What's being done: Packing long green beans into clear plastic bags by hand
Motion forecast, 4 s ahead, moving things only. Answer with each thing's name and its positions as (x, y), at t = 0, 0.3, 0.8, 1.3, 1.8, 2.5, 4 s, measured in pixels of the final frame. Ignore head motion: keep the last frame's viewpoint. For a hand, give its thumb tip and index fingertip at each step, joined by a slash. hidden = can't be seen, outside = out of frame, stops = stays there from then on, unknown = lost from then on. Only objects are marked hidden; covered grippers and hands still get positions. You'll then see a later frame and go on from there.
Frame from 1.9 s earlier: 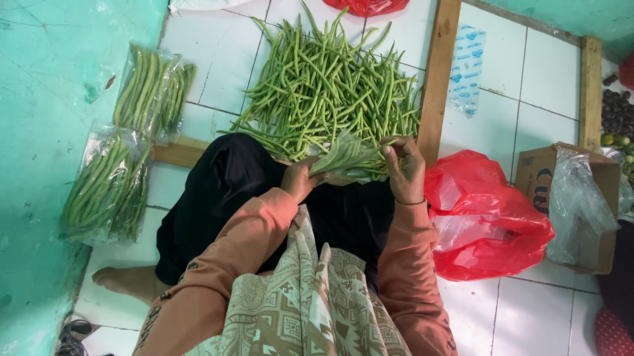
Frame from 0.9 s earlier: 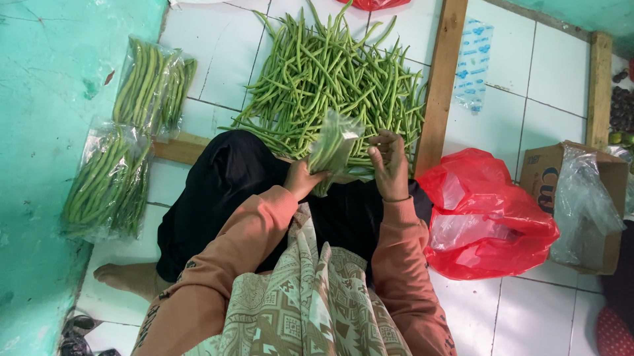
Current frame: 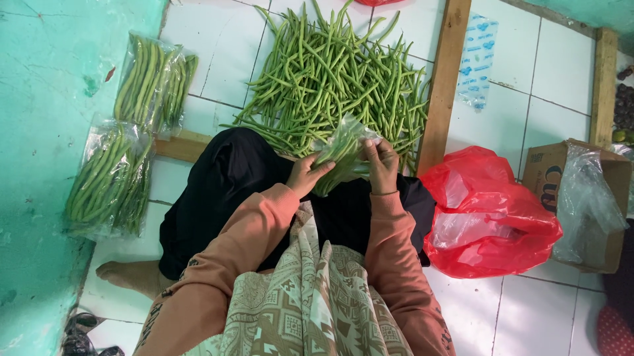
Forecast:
clear plastic bag of green beans: (341, 154) (340, 157) (337, 150) (334, 154) (316, 176) (312, 172) (334, 141)
left hand: (333, 161)/(334, 159) (333, 159)/(328, 145) (336, 166)/(338, 151) (332, 164)/(329, 148) (310, 136)/(304, 132) (301, 130)/(298, 127) (331, 161)/(317, 144)
right hand: (367, 139)/(362, 147) (341, 160)/(351, 176) (333, 153)/(339, 142) (331, 168)/(334, 165) (311, 196)/(315, 193) (311, 198)/(315, 197) (339, 167)/(342, 163)

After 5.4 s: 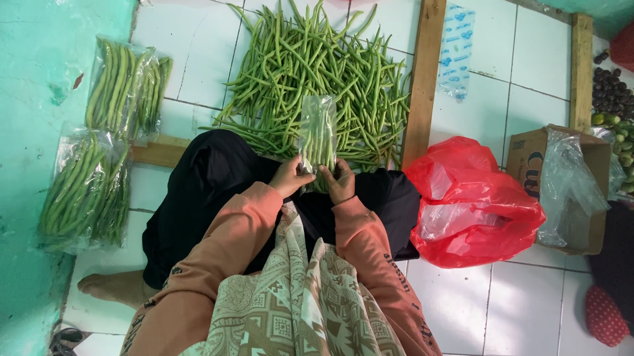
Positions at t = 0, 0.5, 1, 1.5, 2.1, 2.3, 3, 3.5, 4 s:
clear plastic bag of green beans: (317, 140) (321, 139) (321, 139) (323, 139) (326, 146) (325, 148) (320, 153) stops
left hand: (324, 175)/(307, 154) (322, 173)/(317, 164) (317, 170)/(313, 162) (312, 160)/(310, 155) (312, 167)/(309, 165) (315, 162)/(314, 167) (320, 166)/(320, 152) (321, 164)/(319, 158) (312, 161)/(313, 153)

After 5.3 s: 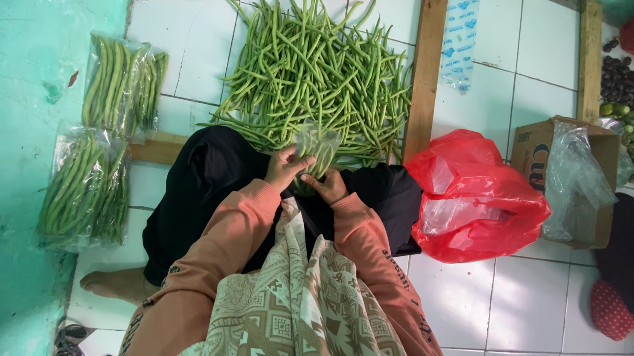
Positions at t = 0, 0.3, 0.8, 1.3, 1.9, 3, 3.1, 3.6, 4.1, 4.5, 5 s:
clear plastic bag of green beans: (315, 157) (311, 161) (300, 161) (312, 153) (312, 133) (323, 142) (323, 142) (322, 143) (325, 143) (328, 144) (337, 158)
left hand: (311, 158)/(303, 163) (305, 150)/(299, 157) (289, 137)/(294, 143) (299, 143)/(296, 129) (312, 153)/(310, 148) (317, 160)/(315, 151) (317, 159)/(315, 151) (316, 159)/(314, 149) (314, 158)/(313, 146) (318, 173)/(308, 150) (325, 185)/(318, 160)
right hand: (299, 176)/(305, 173) (298, 180)/(306, 175) (294, 175)/(304, 174) (304, 168)/(308, 166) (319, 163)/(312, 153) (334, 155)/(330, 158) (334, 155)/(329, 158) (335, 155)/(329, 158) (337, 153)/(331, 157) (340, 154)/(333, 156) (343, 150)/(349, 142)

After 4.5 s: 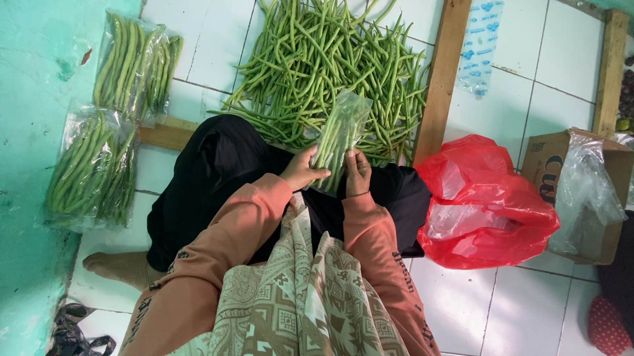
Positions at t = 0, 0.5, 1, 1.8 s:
clear plastic bag of green beans: (340, 140) (348, 155) (349, 162) (52, 164)
left hand: (329, 169)/(319, 146) (334, 182)/(328, 156) (326, 173)/(327, 147) (8, 212)/outside
right hand: (351, 152)/(345, 153) (356, 148)/(362, 140) (373, 153)/(370, 162) (114, 151)/(121, 110)

